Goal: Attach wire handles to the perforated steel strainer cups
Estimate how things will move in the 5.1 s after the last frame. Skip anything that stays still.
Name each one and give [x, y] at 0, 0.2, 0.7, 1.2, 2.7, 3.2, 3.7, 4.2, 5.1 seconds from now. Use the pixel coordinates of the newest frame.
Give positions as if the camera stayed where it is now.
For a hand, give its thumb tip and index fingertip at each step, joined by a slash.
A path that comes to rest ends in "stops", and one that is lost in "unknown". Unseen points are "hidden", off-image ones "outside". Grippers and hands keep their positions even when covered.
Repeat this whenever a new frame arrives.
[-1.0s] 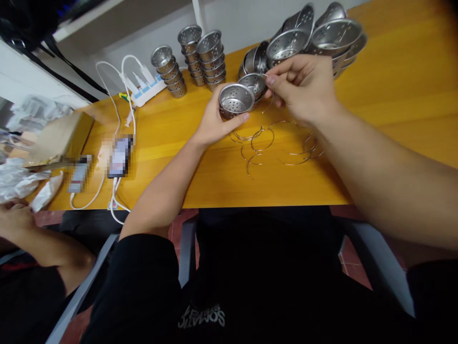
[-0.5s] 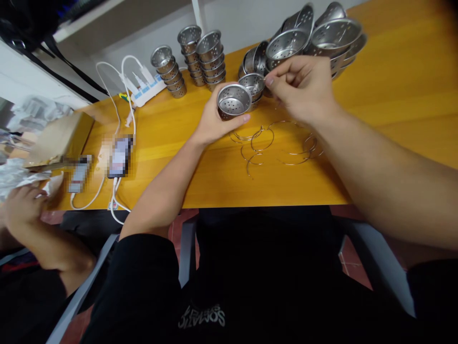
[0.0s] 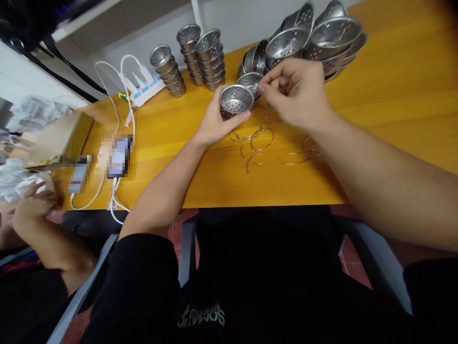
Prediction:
perforated steel strainer cup: [236, 101] [240, 104] [246, 109] [247, 109] [235, 103] [232, 103] [236, 100] [253, 71] [250, 75]
curved wire handle: [255, 88] [252, 92] [248, 94] [248, 96] [239, 100] [236, 105] [238, 108] hidden hidden
left hand: [243, 117]/[238, 85] [248, 120]/[242, 84] [255, 128]/[247, 92] [256, 130]/[249, 94] [245, 120]/[239, 90] [242, 118]/[234, 89] [241, 116]/[235, 77] [238, 111]/[231, 82] [239, 114]/[233, 88]
right hand: [250, 89]/[255, 92] [245, 94]/[252, 95] [240, 96]/[252, 98] [239, 98]/[248, 97] [244, 106]/[247, 95] [243, 113]/[241, 105] [241, 116]/[237, 107] [255, 81]/[255, 82] [251, 84]/[252, 77]

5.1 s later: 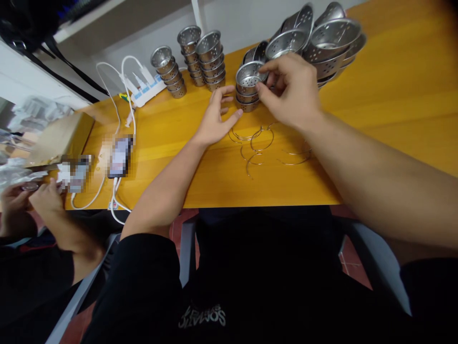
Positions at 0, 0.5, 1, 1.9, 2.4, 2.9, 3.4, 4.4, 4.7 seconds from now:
stack of steel strainer cups: [213, 62] [213, 62] [214, 61] [205, 79] [187, 89] [182, 89] stops
perforated steel strainer cup: [209, 43] [209, 43] [210, 41] [199, 60] [178, 69] [215, 83] [210, 87] [201, 95] [207, 94]
perforated steel strainer cup: hidden hidden hidden hidden hidden [221, 92] [214, 98] [203, 107] [203, 106]
curved wire handle: hidden hidden hidden hidden hidden hidden hidden [246, 132] [242, 124]
left hand: [240, 115]/[233, 88] [231, 112]/[226, 91] [217, 81]/[205, 45] [211, 79]/[194, 61] [191, 89]/[173, 71] [225, 100]/[205, 82] unknown
right hand: [251, 85]/[252, 78] [238, 111]/[242, 115] [240, 110]/[244, 114] [242, 107]/[243, 110] [243, 107]/[245, 114] [241, 107]/[245, 113] [246, 113]/[249, 117] [251, 132]/[247, 132] [248, 123]/[245, 123]

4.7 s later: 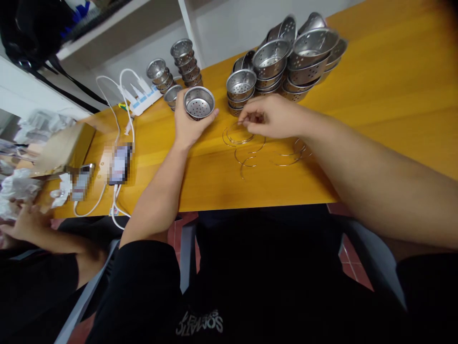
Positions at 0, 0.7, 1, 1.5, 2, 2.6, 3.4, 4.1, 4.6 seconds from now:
perforated steel strainer cup: [199, 103] [208, 109] [211, 110] [213, 110] [230, 118] [234, 120] [229, 119] [228, 120] [224, 116]
curved wire handle: [235, 129] [234, 120] [234, 119] [240, 97] [236, 103] [235, 107] [231, 121] [230, 124] [227, 122]
left hand: [219, 112]/[199, 91] [227, 119]/[209, 96] [224, 122]/[208, 97] [219, 128]/[211, 100] [233, 139]/[225, 106] [244, 141]/[231, 105] [238, 139]/[232, 109] [236, 141]/[230, 110] [231, 133]/[224, 105]
right hand: [240, 128]/[238, 128] [234, 118]/[238, 122] [236, 119]/[237, 120] [236, 104]/[242, 102] [232, 106]/[239, 109] [230, 109]/[235, 108] [233, 127]/[238, 119] [234, 132]/[239, 121] [233, 128]/[232, 120]

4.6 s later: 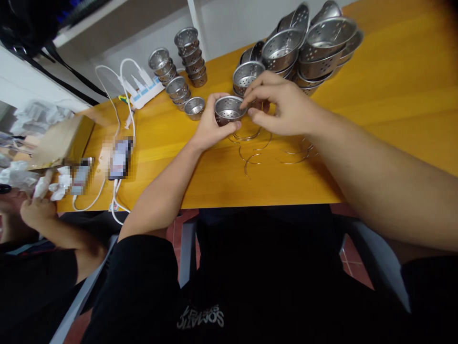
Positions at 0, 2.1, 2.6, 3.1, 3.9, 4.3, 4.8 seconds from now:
perforated steel strainer cup: [230, 110] [362, 19] [361, 23] stops
perforated steel strainer cup: [195, 108] [195, 108] [195, 108] [196, 107] [205, 109] [212, 107] [213, 109]
curved wire handle: hidden hidden hidden hidden [244, 132] [245, 134] [252, 139]
left hand: [236, 129]/[228, 99] [239, 117]/[229, 94] [237, 113]/[225, 94] [207, 114]/[190, 96] [211, 119]/[199, 104] [219, 121]/[206, 101] [220, 122]/[209, 104]
right hand: [239, 122]/[238, 114] [352, 38]/[354, 35] [375, 29]/[368, 9] [302, 69]/[290, 73] [245, 135]/[248, 136] [244, 139]/[243, 132] [260, 146]/[265, 143]

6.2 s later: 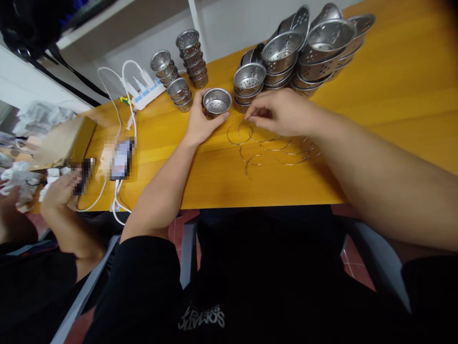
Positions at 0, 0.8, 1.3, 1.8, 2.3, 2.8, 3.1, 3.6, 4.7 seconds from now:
perforated steel strainer cup: [216, 103] [231, 118] [233, 123] [231, 115] [238, 114] [241, 115] [241, 115] [236, 114] [236, 112]
curved wire handle: [243, 123] [250, 100] [244, 111] [249, 91] [245, 100] [242, 101] [241, 105] [236, 118] [234, 117]
left hand: [230, 115]/[214, 92] [244, 138]/[240, 108] [245, 143]/[238, 113] [244, 134]/[234, 102] [242, 135]/[241, 102] [251, 136]/[242, 101] [250, 132]/[243, 103] [243, 136]/[242, 102] [243, 130]/[241, 101]
right hand: [244, 124]/[242, 124] [256, 107]/[257, 108] [237, 115]/[240, 116] [244, 98]/[250, 97] [240, 103]/[245, 106] [239, 105]/[242, 104] [238, 104]/[242, 107] [240, 116]/[247, 112] [234, 121]/[244, 114]

